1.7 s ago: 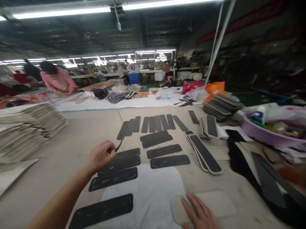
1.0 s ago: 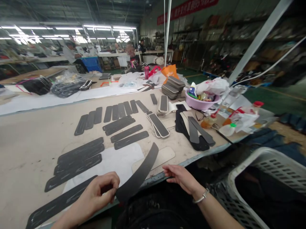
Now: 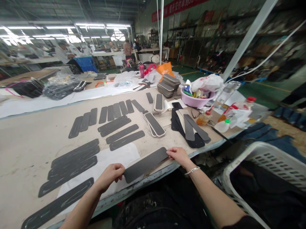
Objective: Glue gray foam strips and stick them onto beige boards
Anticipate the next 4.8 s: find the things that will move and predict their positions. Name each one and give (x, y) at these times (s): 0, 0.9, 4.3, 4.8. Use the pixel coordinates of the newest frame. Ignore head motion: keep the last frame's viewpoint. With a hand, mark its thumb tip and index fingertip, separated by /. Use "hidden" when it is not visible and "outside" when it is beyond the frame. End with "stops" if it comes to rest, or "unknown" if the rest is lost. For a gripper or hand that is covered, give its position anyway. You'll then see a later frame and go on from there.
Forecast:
gray foam strip: (146, 165) (151, 161) hidden hidden
left hand: (124, 171)/(123, 174) (128, 167)/(130, 170) unknown

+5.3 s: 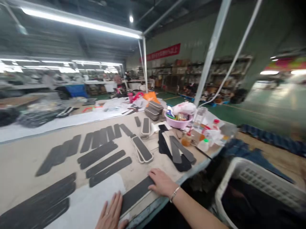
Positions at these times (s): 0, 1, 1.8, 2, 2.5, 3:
gray foam strip: (137, 193) (144, 148) stops
beige board: (139, 198) (144, 150) stops
gray foam strip: (175, 151) (175, 151) (174, 142) (174, 141) (173, 139) hidden
right hand: (149, 189)/(148, 176) (161, 148)/(164, 144) (179, 146)/(176, 142) (175, 147)/(174, 147) (170, 147)/(172, 146) (167, 146)/(164, 141)

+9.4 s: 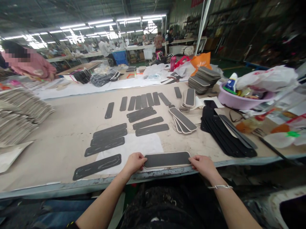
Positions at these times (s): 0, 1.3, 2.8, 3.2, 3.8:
right hand: (190, 159)/(191, 166) (189, 158)/(191, 165) (182, 154)/(190, 150) (149, 172)/(153, 157) (182, 164)/(185, 151)

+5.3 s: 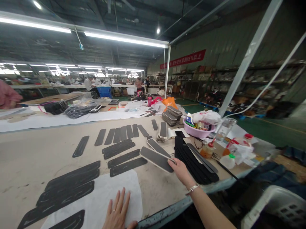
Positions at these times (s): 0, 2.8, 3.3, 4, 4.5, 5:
gray foam strip: (157, 159) (165, 150) stops
beige board: (156, 162) (165, 152) stops
gray foam strip: (81, 146) (70, 146) (77, 143) (87, 169) (131, 224) (144, 202)
beige board: hidden hidden hidden (143, 201) (147, 208) (147, 208)
left hand: (131, 219)/(129, 194) (73, 157)/(73, 159) (82, 156)/(80, 156) (77, 183)/(75, 187) outside (118, 209)/(117, 215)

